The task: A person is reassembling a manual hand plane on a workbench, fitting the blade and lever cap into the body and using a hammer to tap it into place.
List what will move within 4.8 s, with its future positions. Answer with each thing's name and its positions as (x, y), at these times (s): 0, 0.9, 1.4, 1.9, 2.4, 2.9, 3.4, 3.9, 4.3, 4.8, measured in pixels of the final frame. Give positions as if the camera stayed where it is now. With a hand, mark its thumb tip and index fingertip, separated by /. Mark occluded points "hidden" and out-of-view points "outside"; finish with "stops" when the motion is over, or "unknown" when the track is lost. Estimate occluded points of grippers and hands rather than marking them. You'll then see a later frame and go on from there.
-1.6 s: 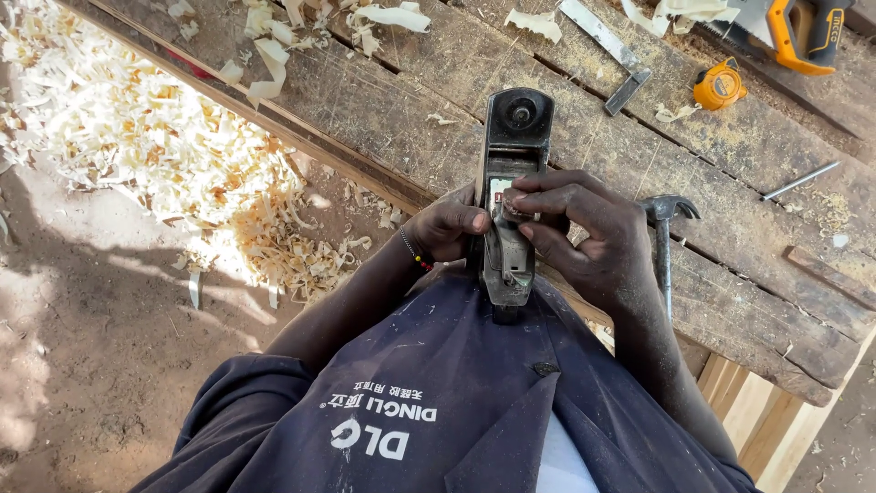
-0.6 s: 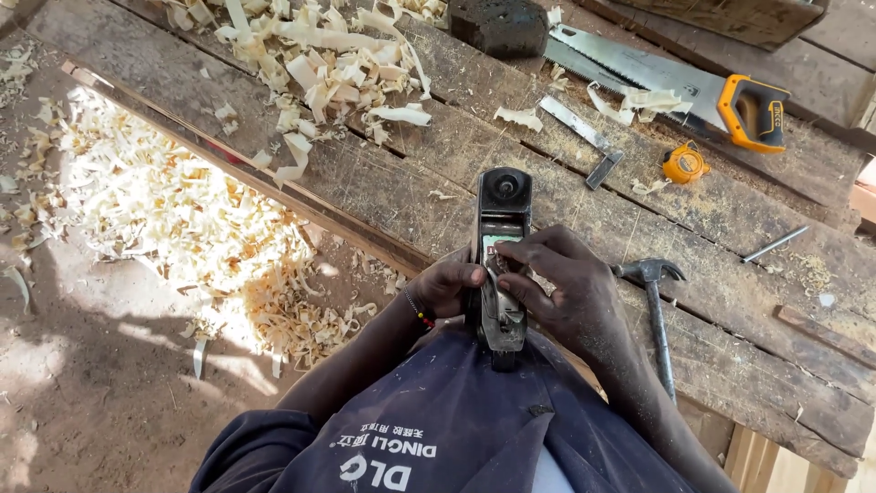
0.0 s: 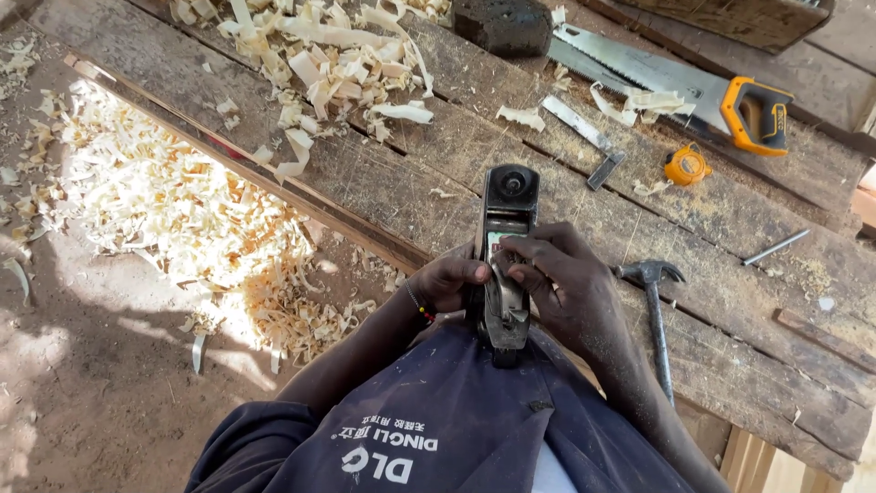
left hand: (497, 275)/(521, 242) (499, 276)/(522, 242) (489, 277)/(525, 244) (493, 276)/(519, 246) (495, 280)/(520, 246) (499, 278)/(524, 248) (500, 287)/(519, 257) (502, 277)/(524, 237) (497, 265)/(539, 241) (496, 272)/(537, 248)
right hand: (512, 256)/(509, 238) (519, 265)/(521, 245) (492, 322)/(527, 291) (499, 318)/(527, 278) (510, 278)/(517, 262) (512, 270)/(530, 262) (504, 271)/(504, 252) (529, 274)/(537, 246) (499, 301)/(529, 265) (502, 304)/(529, 268)

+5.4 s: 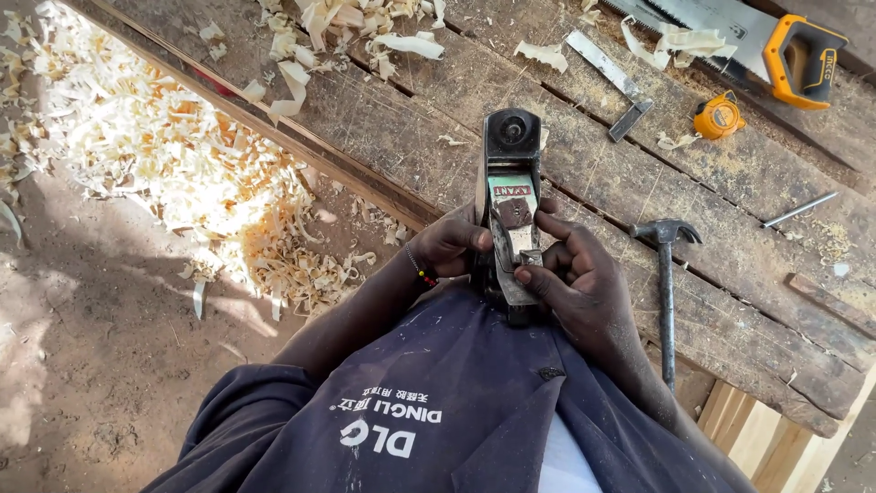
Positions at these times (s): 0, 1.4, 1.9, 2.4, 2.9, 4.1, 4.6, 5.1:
metal hand plane: (513, 215) (549, 195) stops
left hand: (499, 243)/(544, 204) (558, 232)/(529, 159) (551, 226)/(533, 150) (559, 224)/(530, 152) (554, 221)/(531, 148) (553, 220)/(523, 142) (556, 221)/(528, 140) (552, 223)/(522, 146)
right hand: (522, 269)/(540, 218) (565, 209)/(537, 221) (569, 213)/(554, 225) (570, 219)/(548, 225) (569, 218)/(555, 231) (566, 218)/(563, 234) (565, 216)/(562, 231) (565, 216)/(568, 236)

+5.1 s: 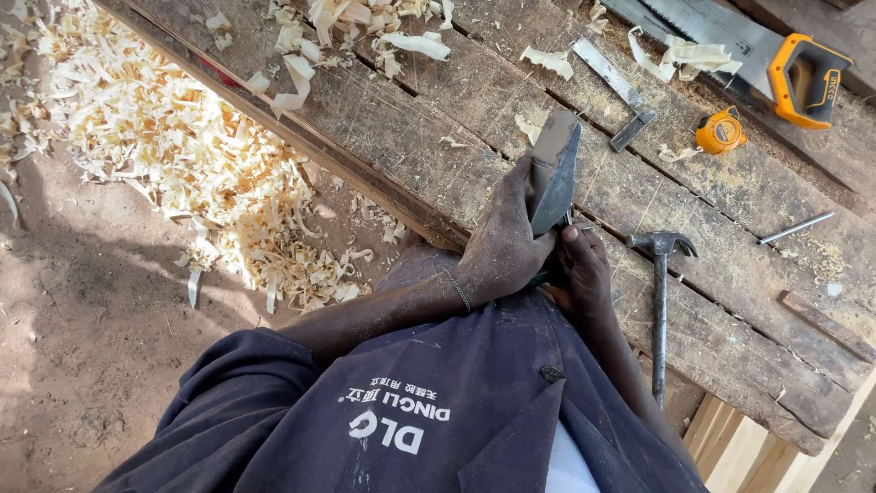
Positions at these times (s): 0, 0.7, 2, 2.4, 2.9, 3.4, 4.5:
metal hand plane: (552, 203) (548, 200) (546, 203) (545, 204) (542, 205) (538, 204) (542, 224)
left hand: (552, 233)/(525, 153) (560, 230)/(530, 141) (548, 233)/(526, 158) (548, 236)/(526, 159) (556, 234)/(520, 149) (556, 234)/(526, 149) (573, 251)/(564, 185)
right hand: (565, 225)/(567, 246) (562, 229)/(561, 241) (566, 236)/(563, 246) (565, 231)/(562, 243) (562, 229)/(558, 240) (562, 229)/(551, 235) (555, 252)/(574, 221)

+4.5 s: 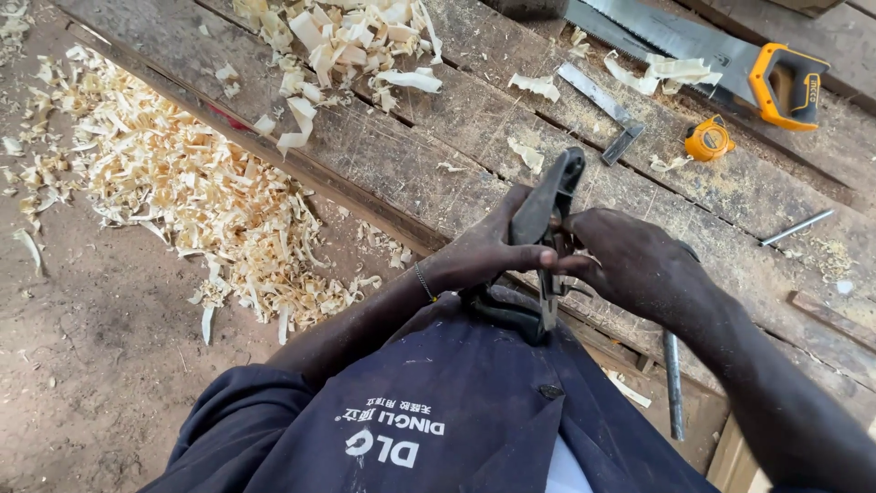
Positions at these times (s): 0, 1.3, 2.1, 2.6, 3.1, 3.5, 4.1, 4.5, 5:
metal hand plane: (538, 237) (581, 230) (530, 218) (522, 240) (520, 267) (533, 265) (577, 260) (564, 257) (571, 312)
left hand: (567, 260)/(556, 199) (576, 272)/(580, 188) (560, 278)/(547, 207) (542, 282)/(564, 224) (534, 282)/(535, 284) (550, 290)/(544, 286) (579, 323)/(573, 223) (561, 329)/(553, 238) (564, 366)/(568, 277)
right hand: (553, 263)/(569, 233) (586, 238)/(576, 253) (566, 239)/(568, 230) (558, 265)/(566, 247) (554, 310)/(566, 269) (577, 218)/(604, 224) (584, 287)/(575, 287) (563, 306)/(579, 297) (565, 333)/(586, 326)

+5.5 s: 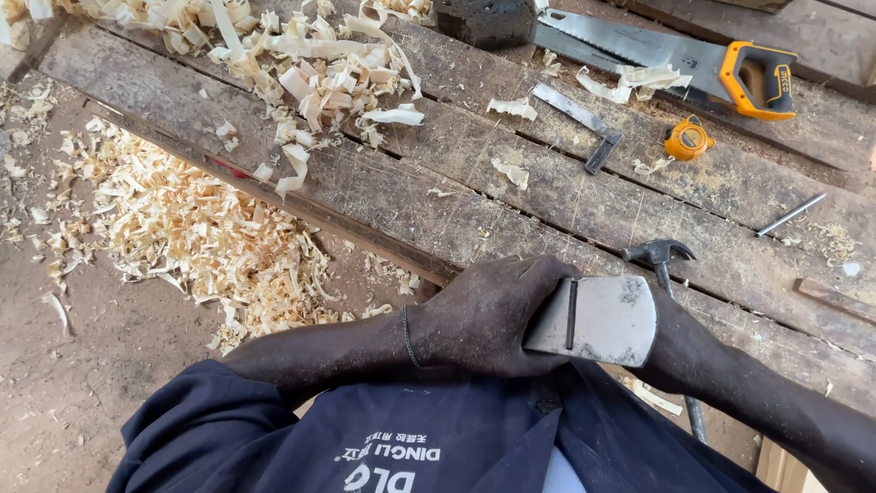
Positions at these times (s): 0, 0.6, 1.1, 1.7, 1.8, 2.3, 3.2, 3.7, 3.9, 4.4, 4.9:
metal hand plane: (580, 322) (573, 231) (583, 222) (548, 219) (542, 219) (554, 238) (531, 242) (505, 235) (506, 238) (492, 246) (493, 253)
claw hammer: (667, 293) (667, 293) (667, 293) (667, 293) (667, 293) (667, 293) (667, 293) (661, 294) (657, 297) (625, 263) (611, 258)
left hand: (568, 359)/(575, 278) (575, 297)/(552, 219) (583, 286)/(562, 201) (568, 270)/(534, 173) (567, 265)/(535, 181) (579, 278)/(558, 178) (569, 265)/(528, 185) (529, 227)/(484, 185) (528, 232)/(485, 193) (498, 218)/(476, 220) (481, 219)/(489, 236)
right hand: (578, 319)/(589, 321) (586, 202)/(580, 189) (581, 179)/(558, 186) (609, 176)/(535, 184) (603, 185)/(534, 198) (587, 187)/(553, 227) (592, 227)/(601, 225) (658, 296)/(668, 282) (650, 295)/(659, 284) (628, 243)/(641, 233) (604, 243)/(596, 255)

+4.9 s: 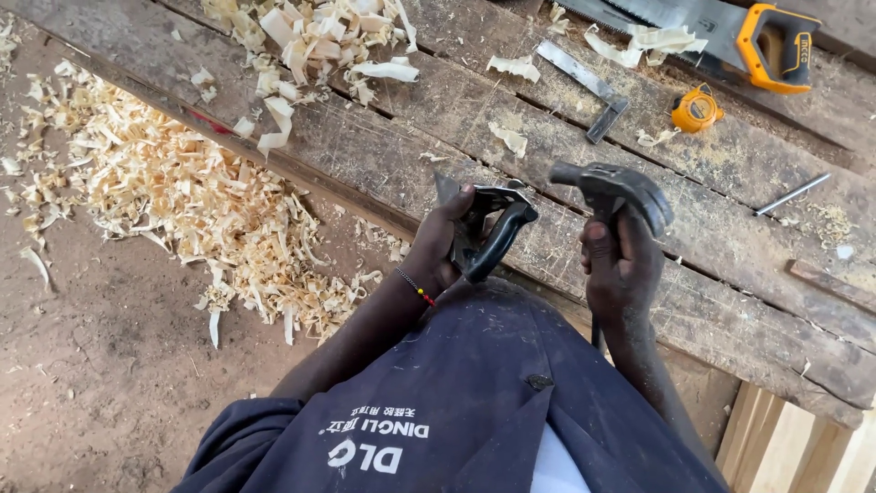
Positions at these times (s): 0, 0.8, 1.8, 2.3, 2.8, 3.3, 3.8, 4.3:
claw hammer: (608, 240) (582, 233) (583, 237) (587, 240) (582, 238) (581, 238) (590, 237) (599, 249)
right hand: (600, 218)/(590, 230) (567, 229)/(564, 234) (581, 229)/(577, 230) (585, 229)/(581, 220) (578, 232)/(577, 215) (576, 231)/(577, 211) (576, 229)/(586, 217) (599, 225)/(585, 247)

